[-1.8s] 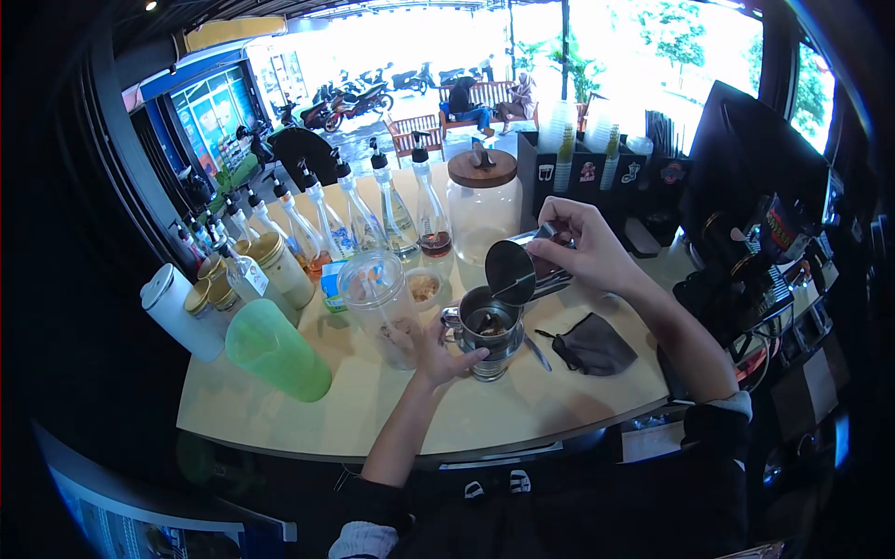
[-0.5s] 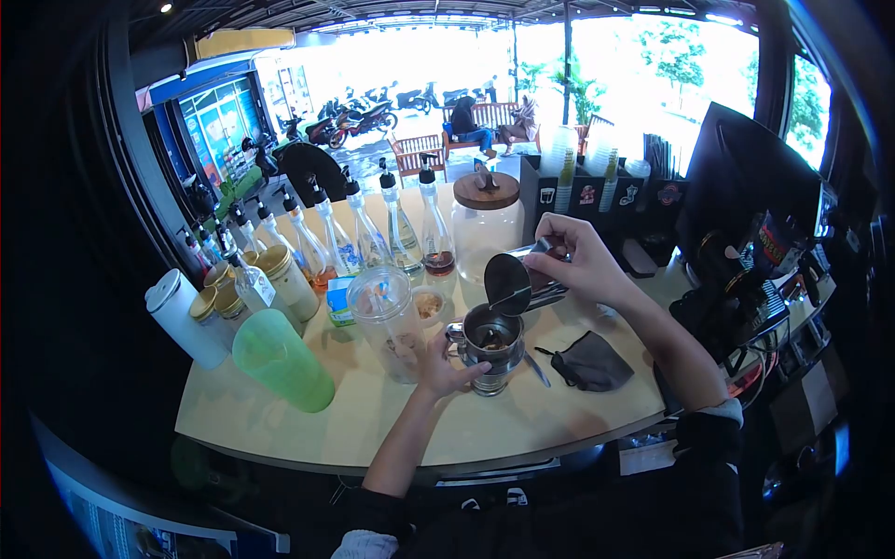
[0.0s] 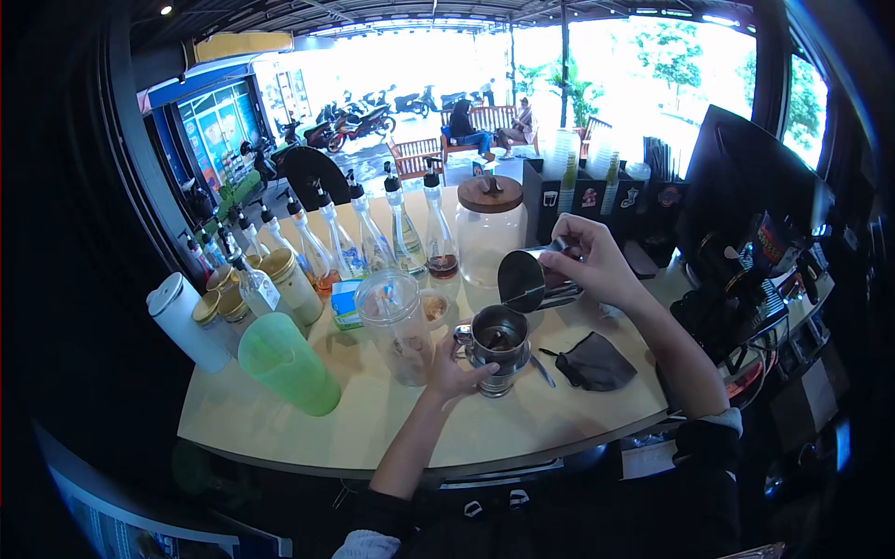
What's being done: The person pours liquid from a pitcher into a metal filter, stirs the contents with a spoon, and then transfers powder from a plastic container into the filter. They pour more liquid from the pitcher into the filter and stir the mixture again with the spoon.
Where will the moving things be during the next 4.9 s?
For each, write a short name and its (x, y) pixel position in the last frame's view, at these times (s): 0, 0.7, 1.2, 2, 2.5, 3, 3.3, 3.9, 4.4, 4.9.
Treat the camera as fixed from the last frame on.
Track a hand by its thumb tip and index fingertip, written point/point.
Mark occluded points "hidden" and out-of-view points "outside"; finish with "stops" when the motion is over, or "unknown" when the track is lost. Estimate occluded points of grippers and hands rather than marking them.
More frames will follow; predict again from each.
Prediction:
stainless steel pitcher: (540, 279) (533, 285) (521, 310) (511, 310) (523, 306) (534, 299) (535, 302) (536, 307) (553, 305) (552, 302)

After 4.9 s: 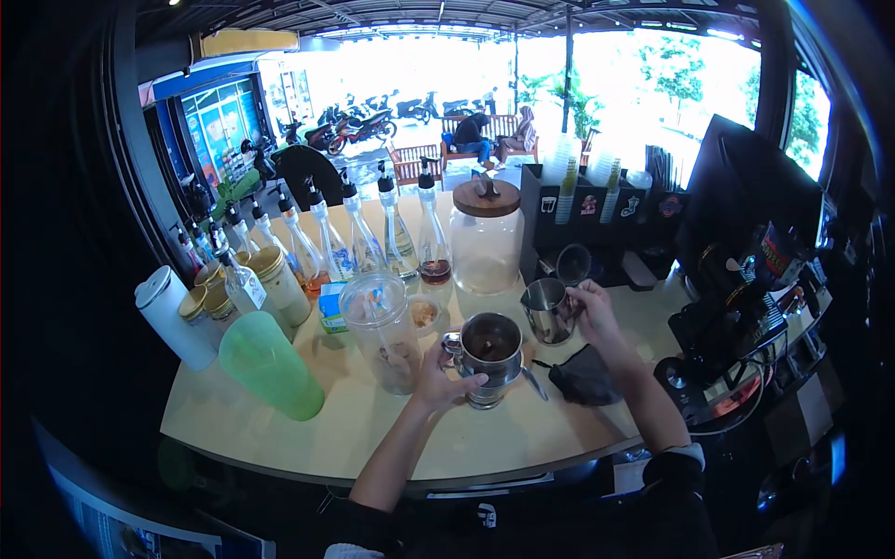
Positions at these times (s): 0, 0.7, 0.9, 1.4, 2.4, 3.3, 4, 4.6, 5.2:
metal spoon: (533, 380) (533, 380) (533, 380) (528, 364) (499, 334) (505, 348) (502, 351) (514, 353) (524, 357)
left hand: (486, 376)/(467, 325) (486, 378)/(469, 327) (486, 377)/(467, 327) (486, 375)/(468, 330) (487, 376)/(469, 328) (485, 376)/(466, 327) (487, 376)/(467, 326) (507, 372)/(472, 312) (509, 363)/(480, 303)
right hand: (567, 285)/(576, 289) (571, 306)/(577, 310) (541, 364)/(545, 352) (534, 360)/(539, 360) (512, 336)/(508, 329) (521, 354)/(517, 343) (516, 372)/(519, 358) (518, 377)/(512, 358) (536, 383)/(523, 362)

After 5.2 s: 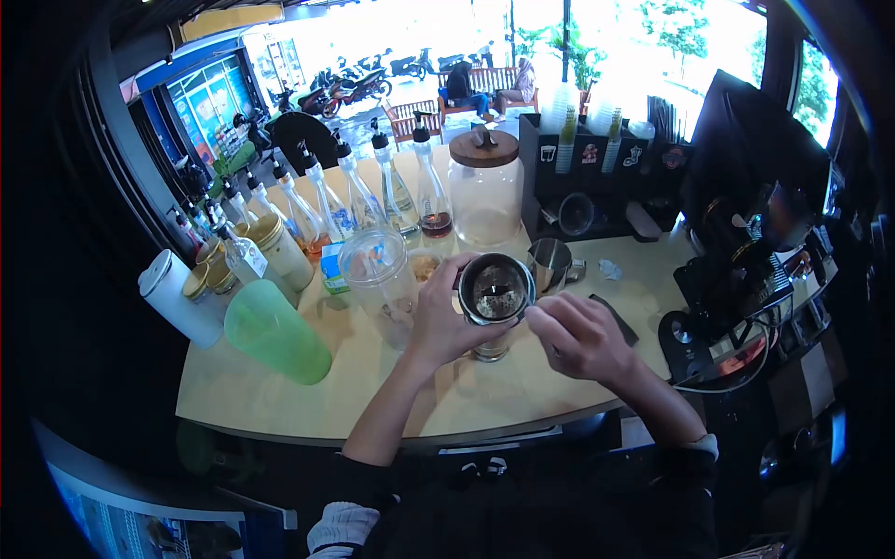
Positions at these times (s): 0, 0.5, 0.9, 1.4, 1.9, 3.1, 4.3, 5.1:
metal spoon: (524, 307) (511, 305) (519, 288) (518, 299) (536, 275) (536, 259) (529, 248) (524, 252)
left hand: (511, 315)/(479, 254) (501, 315)/(487, 243) (491, 315)/(488, 239) (482, 312)/(488, 239) (481, 313)/(495, 245) (482, 309)/(488, 244) (482, 309)/(486, 242) unknown
right hand: (539, 335)/(524, 313) (543, 334)/(523, 313) (548, 325)/(522, 302) (539, 320)/(522, 308) (555, 273)/(538, 274) (543, 253)/(530, 258) (527, 243)/(516, 251) (525, 248)/(518, 253)

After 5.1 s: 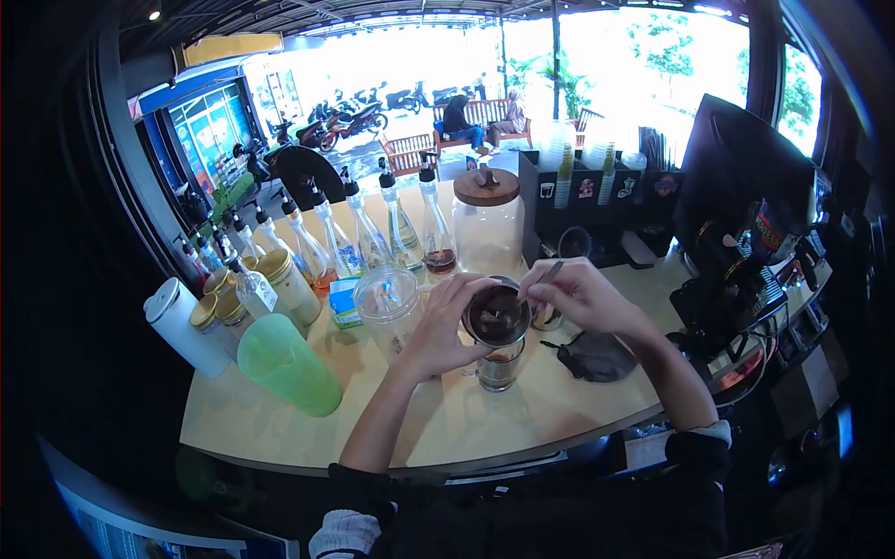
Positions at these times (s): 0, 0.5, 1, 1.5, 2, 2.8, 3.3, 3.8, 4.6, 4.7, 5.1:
metal spoon: (531, 288) (541, 283) (540, 280) (540, 280) (542, 285) (526, 320) (530, 325) (527, 326) (526, 316) (513, 336) (526, 306)
right hand: (533, 284)/(526, 289) (540, 275)/(532, 281) (540, 274)/(532, 282) (541, 272)/(532, 280) (542, 279)/(533, 281) (544, 350)/(532, 328) (538, 352)/(527, 336) (540, 351)/(531, 332) (545, 345)/(530, 324) (538, 365)/(516, 349) (544, 322)/(541, 305)

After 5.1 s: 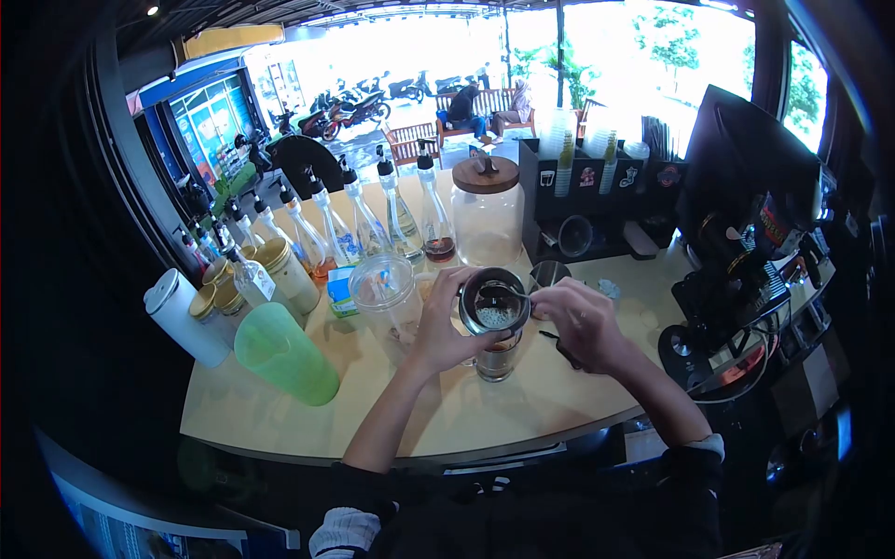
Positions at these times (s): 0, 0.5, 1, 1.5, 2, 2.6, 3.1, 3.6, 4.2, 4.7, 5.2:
stainless steel pitcher: (550, 279) (550, 279) (550, 279) (550, 279) (549, 293) (573, 254) (548, 262) (529, 261) (521, 260) (518, 258) (526, 254)
metal spoon: (522, 295) (524, 284) (496, 293) (492, 295) (464, 288) (460, 294) (457, 295) (459, 294) (453, 292) stops
left hand: (506, 331)/(482, 266) (509, 335)/(486, 277) (508, 342)/(490, 276) (500, 300)/(496, 288) (471, 284)/(462, 281) (463, 283)/(454, 284) stops
right hand: (540, 311)/(537, 294) (525, 288)/(525, 276) (514, 299)/(507, 289) (536, 281)/(532, 264) (568, 285)/(567, 292) (593, 229)/(602, 237) (552, 237)/(570, 233) (532, 237)/(555, 232) (529, 235)/(548, 232) (527, 236)/(546, 230) (533, 233)/(554, 228)

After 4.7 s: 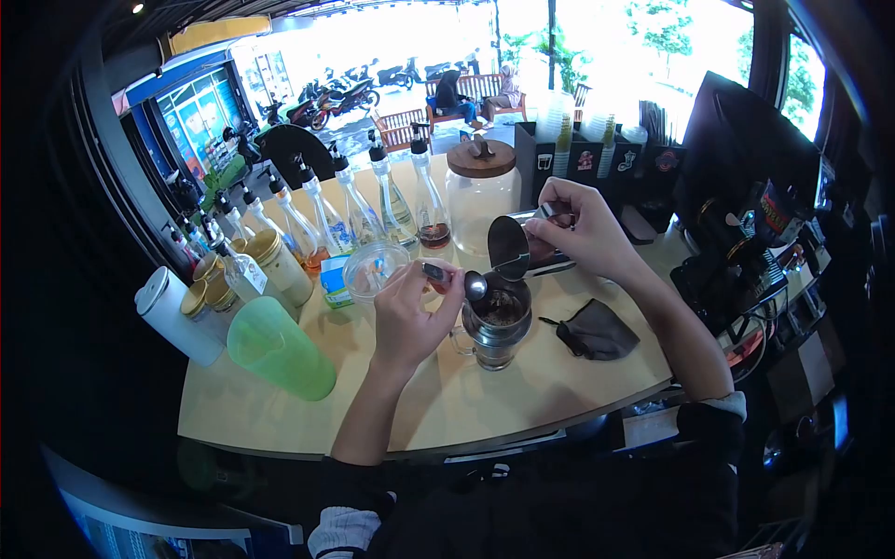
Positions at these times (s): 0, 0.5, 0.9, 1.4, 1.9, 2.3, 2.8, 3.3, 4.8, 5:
stainless steel pitcher: (530, 245) (537, 240) (549, 242) (528, 247) (540, 241) (562, 247) (553, 253) (531, 247) (560, 249) (568, 246)
metal spoon: (453, 278) (452, 280) (451, 280) (457, 283) (458, 285) (459, 286) (463, 289) stops
left hand: (457, 270)/(450, 270) (457, 273)/(450, 273) (456, 273)/(448, 274) (460, 277)/(452, 277) (463, 279)/(454, 279) (464, 280)/(454, 280) (468, 282)/(458, 282) (474, 286)/(464, 282) (468, 284)/(467, 274) (468, 284)/(468, 274)
right hand: (530, 221)/(549, 214) (537, 218)/(558, 213) (552, 215)/(570, 216) (530, 224)/(548, 219) (538, 217)/(558, 216) (563, 224)/(585, 224) (556, 229)/(578, 228) (534, 226)/(552, 218) (559, 228)/(581, 225) (577, 218)/(595, 222)

